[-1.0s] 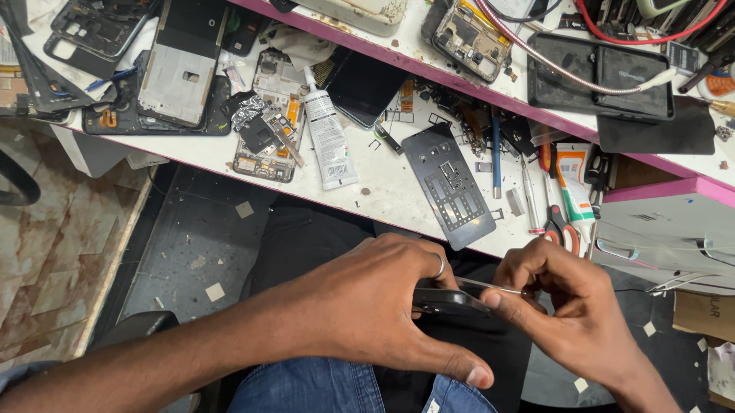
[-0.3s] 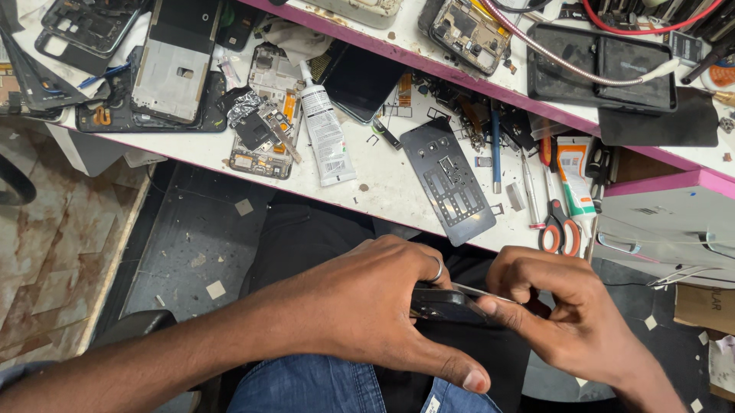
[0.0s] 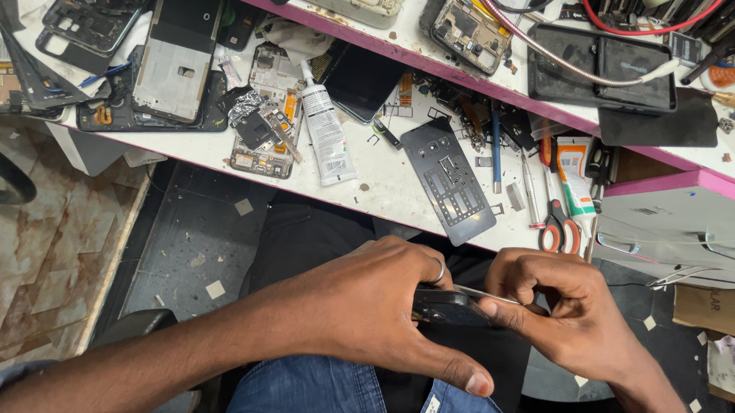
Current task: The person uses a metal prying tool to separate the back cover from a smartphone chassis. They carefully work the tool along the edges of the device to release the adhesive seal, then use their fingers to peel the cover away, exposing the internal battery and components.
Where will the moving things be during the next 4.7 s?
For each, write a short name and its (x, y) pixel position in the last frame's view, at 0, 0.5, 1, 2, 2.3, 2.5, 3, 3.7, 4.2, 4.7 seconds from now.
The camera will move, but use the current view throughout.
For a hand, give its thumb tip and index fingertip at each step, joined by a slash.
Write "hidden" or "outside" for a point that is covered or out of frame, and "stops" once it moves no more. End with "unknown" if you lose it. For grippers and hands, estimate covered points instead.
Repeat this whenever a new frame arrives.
black smartphone with exposed battery: (423, 306) (423, 307) (423, 304) (409, 309) (411, 313) (410, 313) (407, 306) (414, 292) (386, 296) (394, 299)
thin metal prying tool: (486, 295) (487, 296) (488, 293) (492, 318) (496, 320) (496, 323) (500, 308) (476, 279) (501, 260) (504, 256)
left hand: (480, 404)/(415, 327) (481, 408)/(419, 324) (484, 400)/(416, 320) (479, 385)/(400, 355) (479, 384)/(393, 354) (481, 389)/(391, 354) (479, 377)/(398, 347) (476, 371)/(389, 334) (488, 267)/(454, 290) (465, 240)/(429, 261)
right hand: (488, 308)/(541, 313) (483, 304)/(537, 312) (484, 301)/(551, 311) (491, 331)/(524, 331) (492, 335)/(538, 336) (491, 340)/(545, 334) (489, 314)/(532, 306) (482, 292)/(542, 299) (532, 210)/(524, 178) (522, 215)/(536, 205)

